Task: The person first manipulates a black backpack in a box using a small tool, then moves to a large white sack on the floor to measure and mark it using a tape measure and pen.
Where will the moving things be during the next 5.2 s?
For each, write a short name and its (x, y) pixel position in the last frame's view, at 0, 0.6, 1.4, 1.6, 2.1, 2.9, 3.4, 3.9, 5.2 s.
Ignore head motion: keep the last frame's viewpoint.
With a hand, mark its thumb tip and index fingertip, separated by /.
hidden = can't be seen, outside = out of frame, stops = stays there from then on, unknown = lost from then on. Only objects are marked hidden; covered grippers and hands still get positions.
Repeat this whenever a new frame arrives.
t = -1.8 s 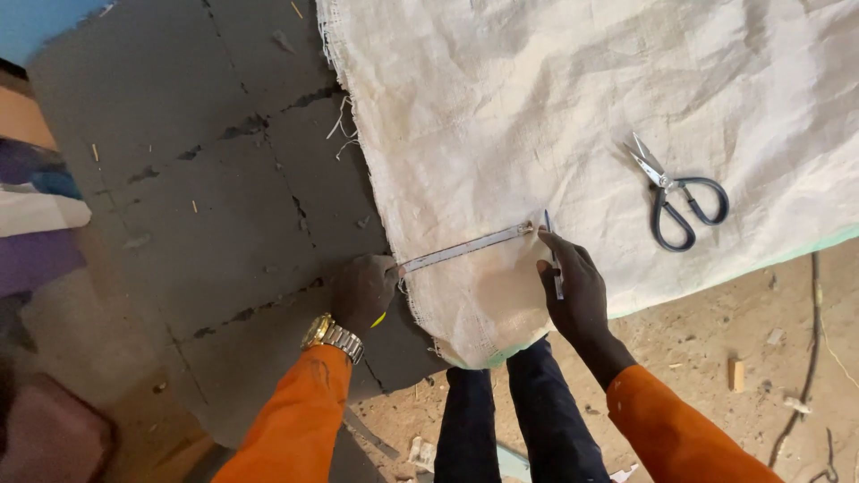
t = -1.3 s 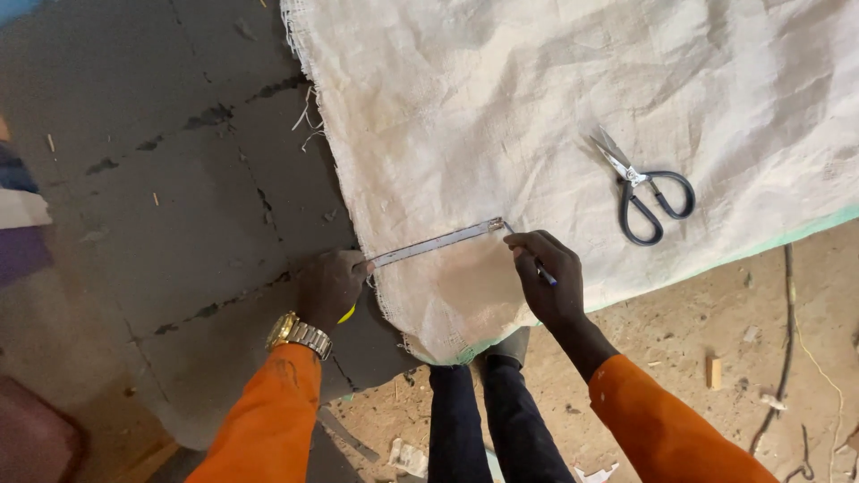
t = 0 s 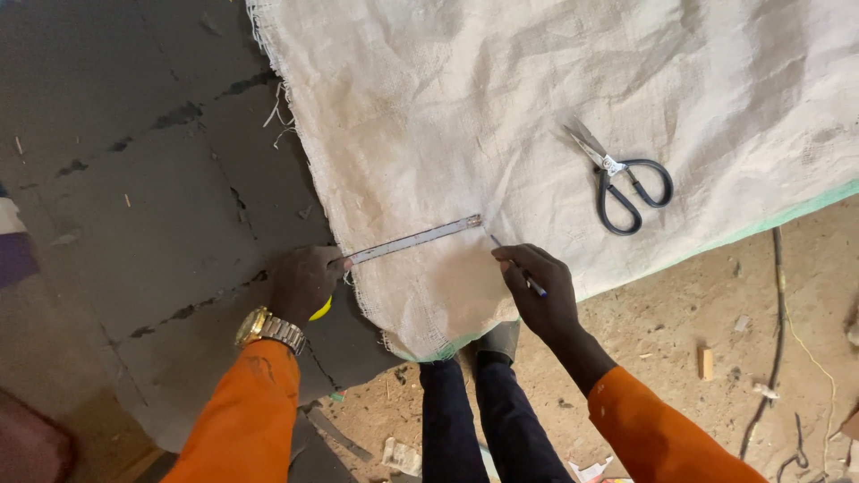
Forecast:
yellow tape measure: (389, 247) (417, 332) (420, 313) (419, 313) (421, 313) (414, 307) (387, 256) (392, 254) (469, 76)
blue ballpoint pen: (519, 268) (503, 293) (534, 330) (532, 326) (534, 324) (539, 326) (505, 262) (507, 275) (619, 60)
left hand: (344, 262)/(337, 282) (372, 356)/(365, 366) (375, 337)/(371, 336) (375, 336)/(372, 334) (375, 334)/(372, 334) (367, 329)/(365, 338) (336, 275)/(331, 291) (344, 275)/(337, 287) (396, 101)/(401, 108)
right hand: (505, 261)/(494, 256) (496, 353)/(494, 310) (526, 325)/(519, 317) (521, 324)/(520, 314) (524, 323)/(520, 313) (530, 328)/(524, 316) (499, 265)/(495, 255) (503, 275)/(498, 266) (606, 26)/(580, 70)

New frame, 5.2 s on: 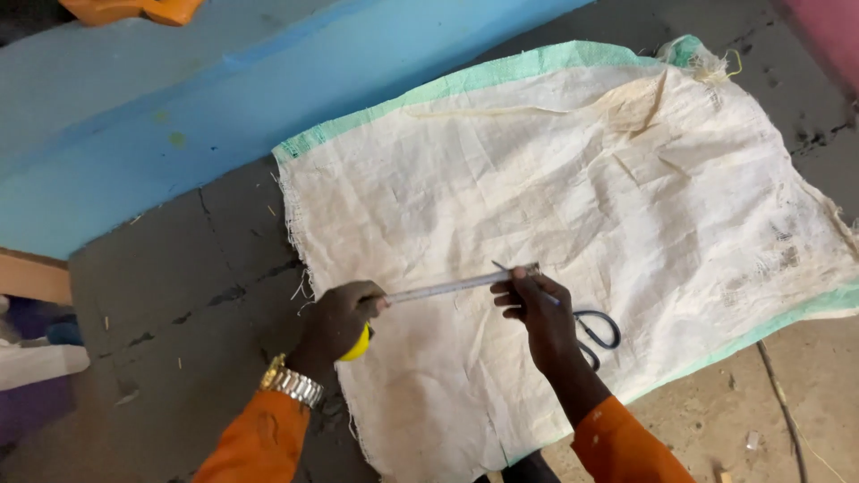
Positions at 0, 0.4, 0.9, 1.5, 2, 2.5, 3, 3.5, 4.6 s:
yellow tape measure: (434, 290) (408, 195) (408, 181) (416, 183) (418, 182) (418, 180) (417, 180) (415, 182) (489, 353)
blue ballpoint pen: (529, 283) (525, 181) (475, 158) (505, 158) (505, 149) (512, 158) (507, 153) (529, 185) (648, 275)
black-handled scissors: (587, 326) (587, 326) (587, 326) (587, 326) (587, 326) (587, 326) (587, 326) (587, 326) (633, 294)
left hand: (386, 305)/(390, 305) (369, 210)/(370, 212) (373, 195)/(375, 195) (380, 197)/(380, 198) (377, 197)/(381, 197) (378, 196)/(380, 196) (378, 195)/(380, 196) (378, 195)/(379, 196) (451, 371)/(448, 375)
right hand: (515, 266)/(507, 285) (503, 173)/(505, 179) (467, 178)/(460, 161) (492, 149)/(490, 145) (497, 149)/(494, 144) (504, 160)/(499, 155) (498, 157)/(495, 153) (521, 184)/(514, 178) (626, 306)/(628, 291)

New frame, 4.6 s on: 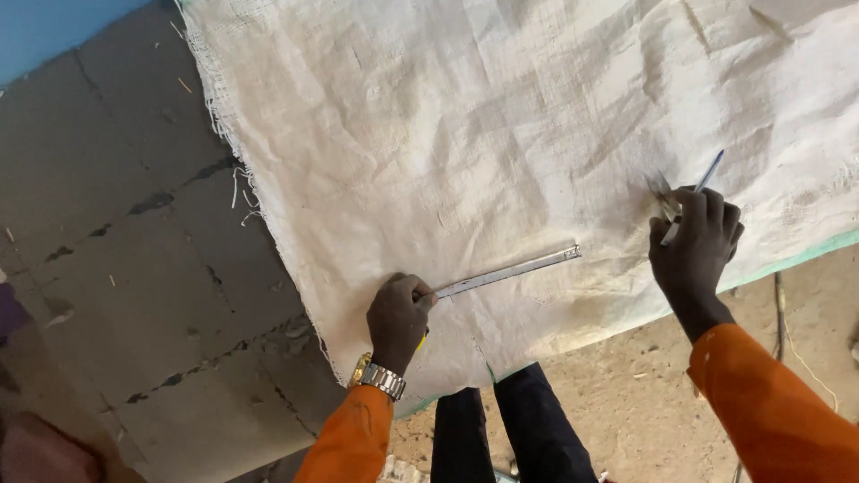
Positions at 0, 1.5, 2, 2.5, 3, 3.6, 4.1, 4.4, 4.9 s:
yellow tape measure: (481, 279) (482, 288) (483, 288) (482, 290) (487, 311) (602, 254) (613, 258) (610, 255) (613, 251)
blue ballpoint pen: (699, 186) (610, 291) (613, 297) (614, 305) (727, 296) (804, 129) outside (784, 193) (770, 253)
black-handled scissors: (672, 211) (690, 231) (690, 231) (690, 231) (690, 231) (750, 206) (842, 111) (853, 140) (853, 140)
left hand: (435, 299)/(430, 304) (433, 309)/(429, 311) (434, 309)/(429, 311) (433, 310)/(430, 311) (439, 322)/(435, 324) (552, 280)/(549, 283) (563, 277)/(567, 282) (569, 274)/(565, 273) (564, 272)/(561, 273)
right hand: (660, 226)/(667, 208) (602, 290)/(599, 283) (604, 295)/(601, 288) (607, 300)/(606, 295) (689, 293)/(684, 273) (745, 179)/(750, 163) (814, 129)/(844, 89) (704, 264)/(737, 181) (751, 255)/(742, 243)

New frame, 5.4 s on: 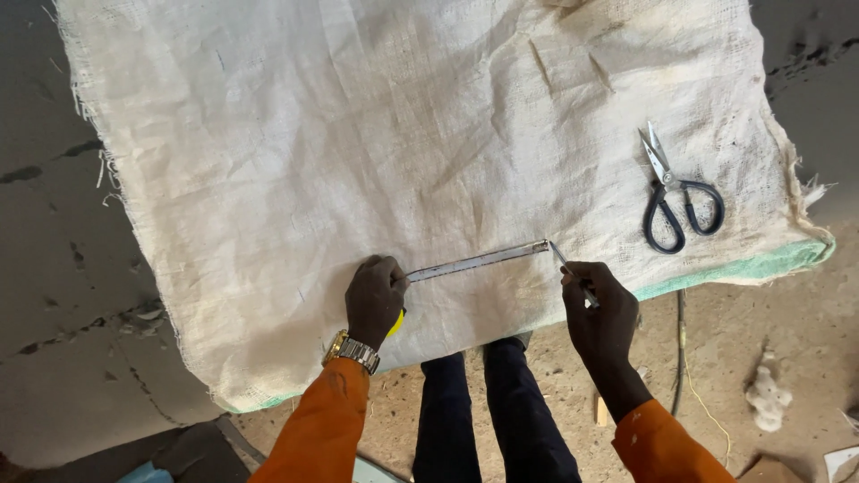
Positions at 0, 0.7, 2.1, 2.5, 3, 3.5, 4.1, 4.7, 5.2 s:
yellow tape measure: (455, 267) (455, 267) (402, 140) (398, 45) (398, 10) (392, 6) (391, 5) outside outside
blue ballpoint pen: (574, 275) (578, 284) (627, 227) (563, 110) outside outside outside outside outside
white woven sack with green edges: (436, 150) (436, 150) (436, 150) (436, 150) (452, 145) (457, 153) (448, 116) (393, 40) (393, 40)
left hand: (405, 280)/(403, 283) (405, 279)/(403, 282) (342, 174)/(341, 175) (342, 71)/(337, 74) (345, 36)/(343, 38) (345, 40)/(341, 43) (344, 37)/(340, 41) (324, 9)/(329, 15) (320, 21)/(317, 21)
right hand: (571, 272)/(567, 267) (573, 286)/(567, 276) (616, 234)/(615, 227) (548, 141)/(549, 100) outside outside outside outside outside

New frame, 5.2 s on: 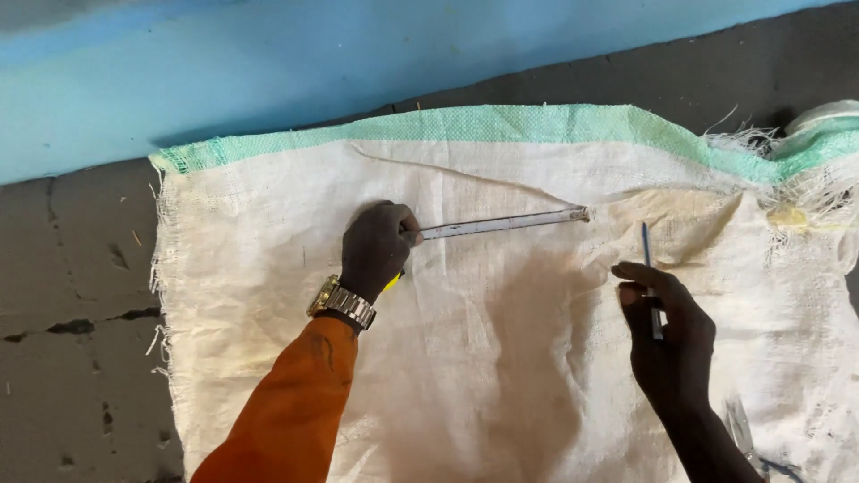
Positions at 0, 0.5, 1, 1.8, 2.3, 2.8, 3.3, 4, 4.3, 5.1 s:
blue ballpoint pen: (651, 279) (648, 254) (631, 263) (644, 261) (633, 258) (637, 238) (634, 261) (624, 262) (643, 274) (624, 256)
left hand: (413, 238)/(412, 241) (425, 239)/(424, 239) (424, 238)/(424, 238) (424, 238)/(424, 238) (423, 238)/(425, 238) (425, 237)/(425, 237) (424, 237)/(426, 237) (424, 236)/(419, 234) (423, 234)/(421, 231) (421, 223)/(423, 227)
right hand: (623, 289)/(620, 269) (632, 245)/(633, 235) (621, 253)/(616, 246) (626, 254)/(625, 248) (624, 252)/(620, 245) (621, 237)/(616, 230) (624, 252)/(619, 245) (592, 276)/(608, 239) (614, 249)/(611, 245) (611, 244)/(606, 238)

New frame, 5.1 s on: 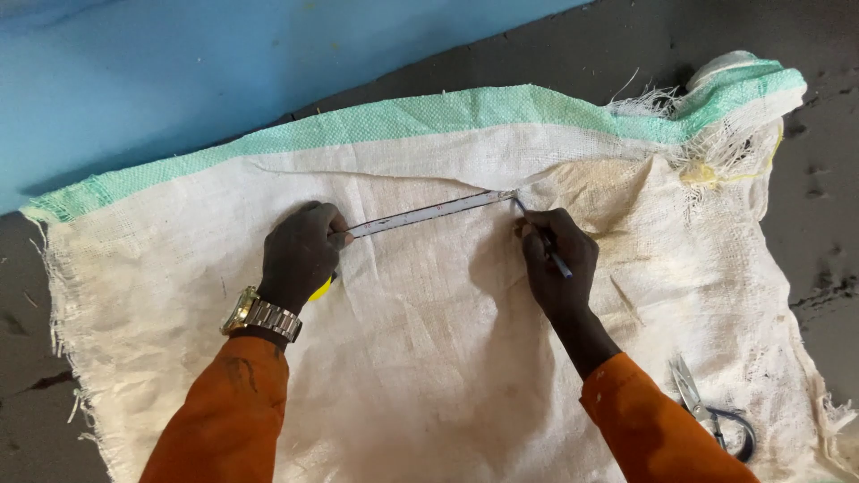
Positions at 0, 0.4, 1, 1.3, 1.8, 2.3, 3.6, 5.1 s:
yellow tape measure: (403, 219) (401, 220) (401, 220) (402, 221) (403, 221) (402, 222) (559, 149) (550, 105)
blue ballpoint pen: (544, 239) (547, 241) (555, 243) (553, 240) (556, 244) (572, 241) (566, 216) (574, 214)
left hand: (342, 234)/(346, 237) (343, 235)/(345, 236) (343, 233)/(345, 235) (343, 233)/(346, 235) (343, 232)/(345, 233) (340, 231)/(342, 231) (506, 170)/(506, 153) (497, 134)/(496, 138)
right hand: (530, 229)/(525, 223) (533, 230)/(526, 221) (539, 230)/(532, 223) (538, 228)/(532, 221) (539, 230)/(532, 223) (545, 225)/(543, 215) (526, 200)/(525, 195) (533, 212)/(528, 209)

